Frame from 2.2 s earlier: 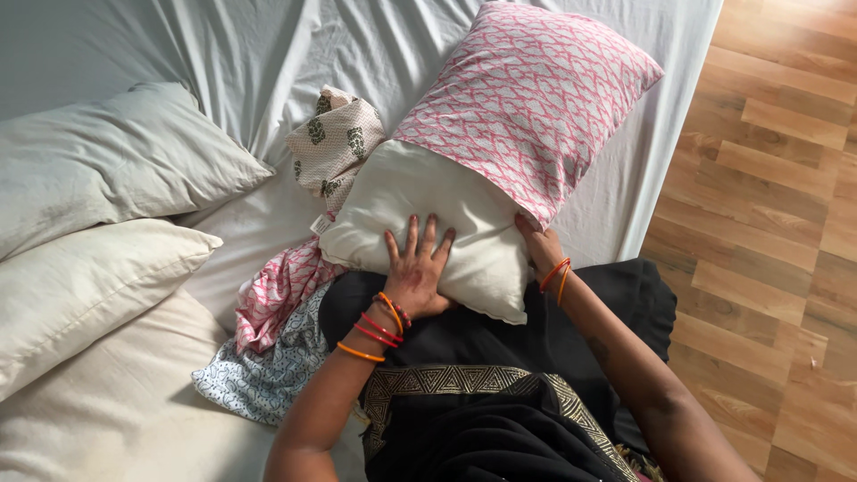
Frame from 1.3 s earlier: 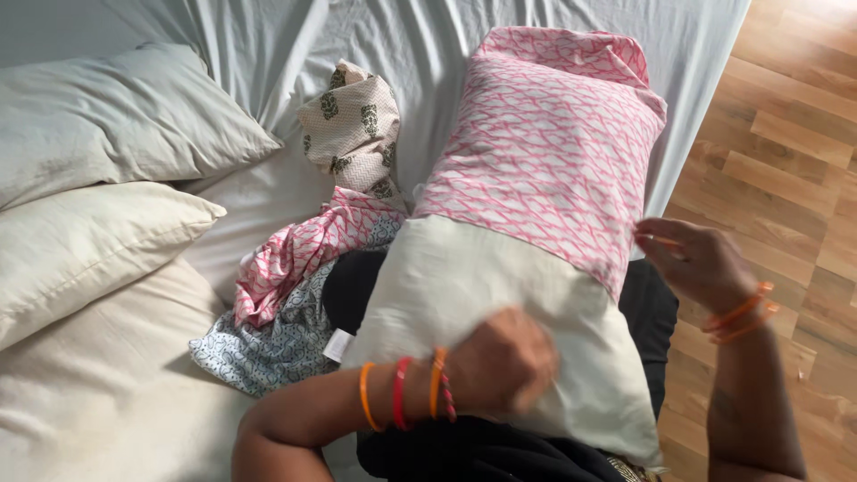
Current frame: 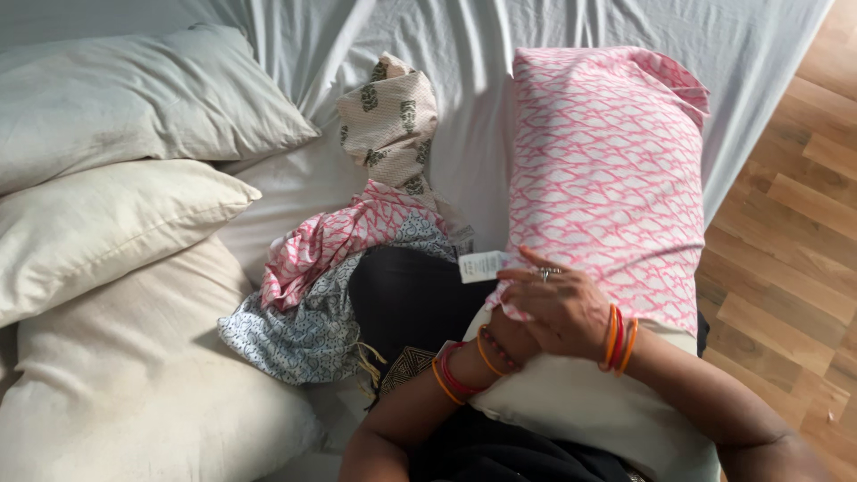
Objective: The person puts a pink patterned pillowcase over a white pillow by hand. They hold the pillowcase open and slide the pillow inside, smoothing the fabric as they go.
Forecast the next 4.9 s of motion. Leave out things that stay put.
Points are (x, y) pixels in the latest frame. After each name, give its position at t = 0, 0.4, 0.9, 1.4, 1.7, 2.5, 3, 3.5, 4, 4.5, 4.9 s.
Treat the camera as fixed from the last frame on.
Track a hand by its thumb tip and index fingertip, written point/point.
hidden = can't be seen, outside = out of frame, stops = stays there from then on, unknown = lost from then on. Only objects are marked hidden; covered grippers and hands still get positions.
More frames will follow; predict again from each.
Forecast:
white pillow: (589, 382) (564, 360) (506, 286) (468, 258) (469, 259) (477, 225) (489, 281) (458, 264) (491, 302) (535, 329) (609, 358)
pink patterned pillowcase: (607, 181) (601, 168) (579, 142) (584, 135) (577, 131) (595, 133) (588, 144) (595, 149) (594, 156) (608, 145) (629, 151)
left hand: (547, 290)/(548, 268) (513, 272)/(510, 251) (448, 183)/(446, 170) (565, 404)/(587, 297) (535, 384)/(578, 350) (553, 252)/(562, 217) (593, 385)/(610, 337) (542, 308)/(538, 280) (480, 229)/(462, 219) (510, 269)/(485, 256) (555, 330)/(556, 284)
right hand: (522, 307)/(504, 298) (544, 278)/(525, 236) (616, 269)/(635, 229) (616, 254)/(635, 218) (618, 242)/(630, 207) (621, 257)/(630, 226) (584, 253)/(594, 236) (541, 272)/(539, 265) (545, 279)/(547, 271) (554, 270)/(568, 231) (588, 253)/(549, 225)

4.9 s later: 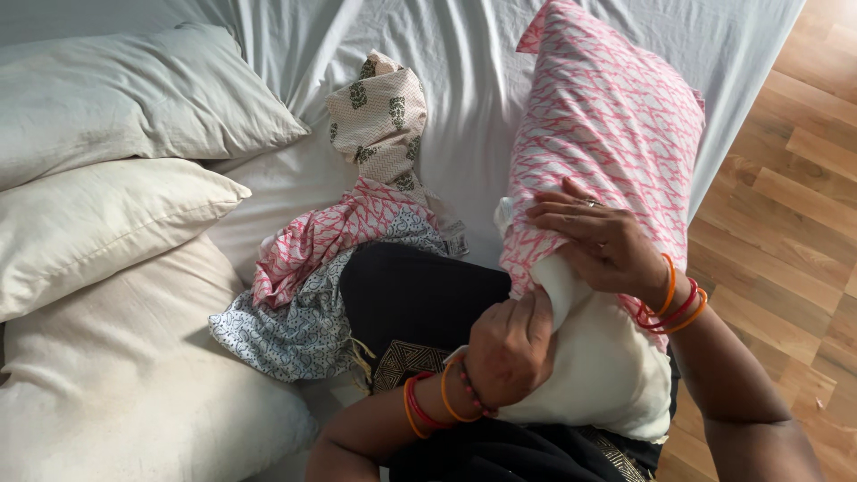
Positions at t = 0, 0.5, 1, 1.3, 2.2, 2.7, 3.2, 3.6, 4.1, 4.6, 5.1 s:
white pillow: (596, 355) (558, 356) (504, 280) (521, 280) (450, 214) (469, 261) (487, 264) (491, 272) (577, 304) (586, 327) (595, 268)
pink patterned pillowcase: (609, 147) (617, 147) (581, 132) (575, 129) (572, 110) (582, 131) (589, 130) (582, 134) (605, 142) (616, 152) (589, 145)
left hand: (543, 328)/(542, 282) (530, 268)/(523, 263) (409, 187)/(402, 185) (527, 285)/(515, 228) (546, 221)/(544, 201) (602, 320)/(610, 306) (463, 211)/(432, 181) (461, 234)/(442, 218) (565, 316)/(536, 259) (570, 293)/(560, 253) (526, 224)/(519, 195)
right hand: (573, 250)/(533, 223) (544, 261)/(531, 251) (578, 264)/(624, 214) (597, 257)/(625, 222) (590, 236)/(588, 216) (523, 248)/(530, 204) (519, 232)/(510, 214) (517, 236)/(521, 202) (546, 222)/(513, 204) (523, 247)/(511, 240) (487, 265)/(473, 241)

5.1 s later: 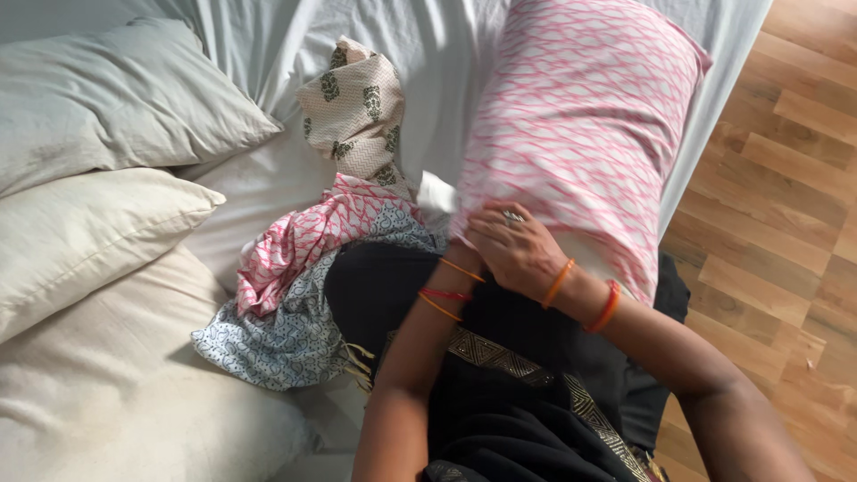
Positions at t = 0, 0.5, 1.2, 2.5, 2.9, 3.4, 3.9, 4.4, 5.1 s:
white pillow: (589, 257) (512, 268) (495, 253) (470, 227) (484, 236) (510, 262) (463, 248) (537, 255) (502, 211)
pink patterned pillowcase: (578, 131) (564, 125) (565, 117) (569, 119) (574, 132) (574, 135) (576, 134) (606, 131) (589, 135)
left hand: (518, 215)/(510, 185) (488, 224)/(476, 188) (535, 272)/(550, 241) (559, 250)/(567, 231) (578, 242)/(590, 223) (478, 230)/(481, 217) (430, 211)/(433, 197) (509, 226)/(523, 223) (452, 167)/(452, 162)
right hand: (480, 259)/(464, 236) (536, 225)/(511, 179) (566, 211)/(552, 170) (582, 304)/(600, 325) (549, 310)/(557, 308) (521, 222)/(529, 179) (461, 282)/(474, 214) (533, 250)/(574, 198) (511, 217)/(520, 161)

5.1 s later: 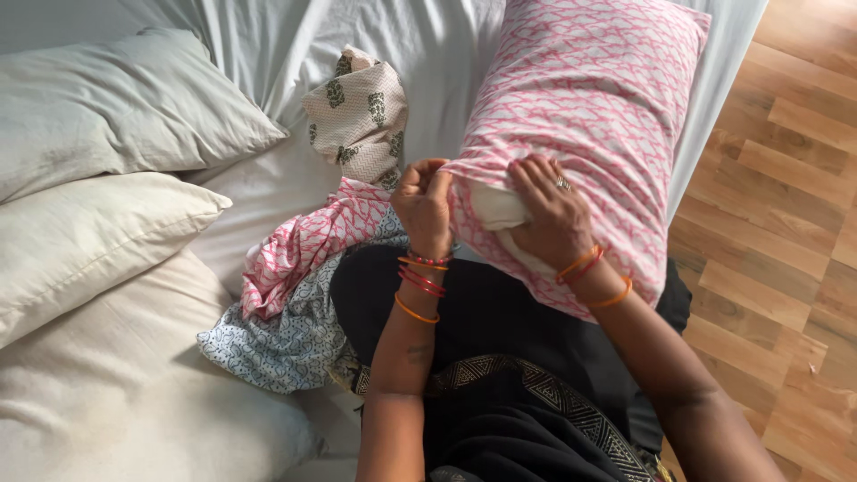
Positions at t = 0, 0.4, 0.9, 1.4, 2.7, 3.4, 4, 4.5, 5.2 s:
white pillow: (498, 212) (502, 218) (524, 230) (505, 274) (516, 155) (470, 245) (472, 193) (464, 220) (516, 260)
pink patterned pillowcase: (583, 134) (572, 130) (575, 132) (579, 141) (579, 108) (562, 130) (562, 127) (566, 130) (563, 152)
left hand: (447, 168)/(447, 164) (434, 179)/(430, 175) (502, 224)/(511, 176) (485, 225)/(494, 199) (431, 173)/(413, 163) (439, 203)/(437, 209) (455, 224)/(457, 206) (473, 251)/(464, 246) (434, 262)/(430, 260)
right hand: (507, 217)/(515, 161) (512, 238)/(557, 197) (514, 228)/(546, 216) (508, 294)/(541, 297) (572, 100)/(570, 89) (493, 226)/(498, 224) (508, 198)/(517, 195) (508, 238)/(508, 219) (582, 317)/(600, 312)

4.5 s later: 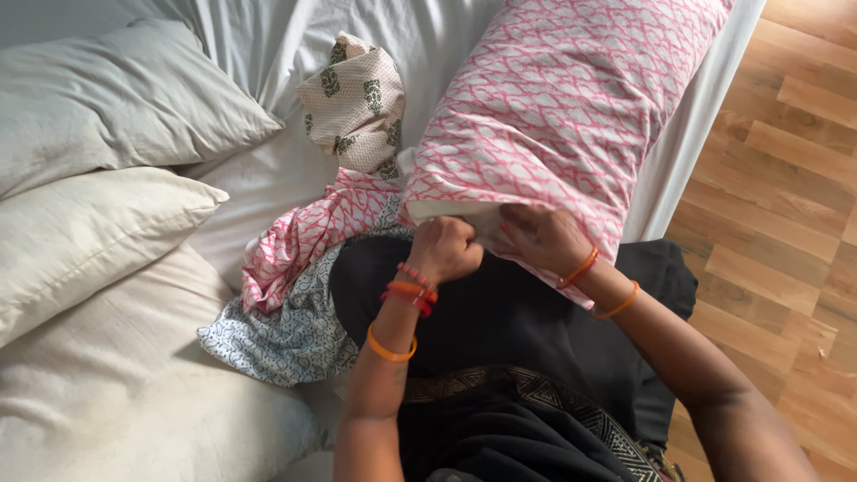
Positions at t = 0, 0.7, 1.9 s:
white pillow: (462, 214) (515, 253) (518, 256)
pink patterned pillowcase: (562, 120) (560, 143) (578, 147)
left hand: (472, 244)/(462, 240) (432, 257)/(428, 255) (469, 269)/(459, 266)
right hand: (506, 231)/(505, 211) (582, 309)/(599, 304) (592, 297)/(594, 275)

